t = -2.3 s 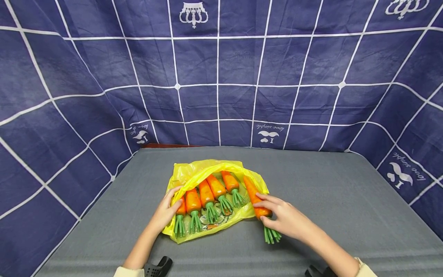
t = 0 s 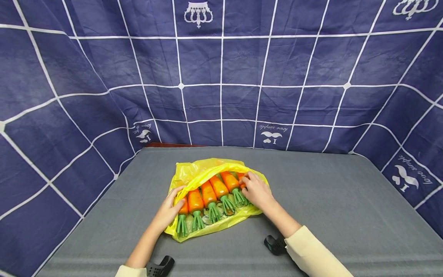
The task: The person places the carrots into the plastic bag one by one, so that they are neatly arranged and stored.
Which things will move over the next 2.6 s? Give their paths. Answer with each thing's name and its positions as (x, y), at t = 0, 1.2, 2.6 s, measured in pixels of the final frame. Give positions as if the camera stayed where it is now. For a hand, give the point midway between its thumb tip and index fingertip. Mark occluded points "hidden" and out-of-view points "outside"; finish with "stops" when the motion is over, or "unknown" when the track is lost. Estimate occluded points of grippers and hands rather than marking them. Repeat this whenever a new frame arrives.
right hand: (239, 189) (239, 188) (305, 171)

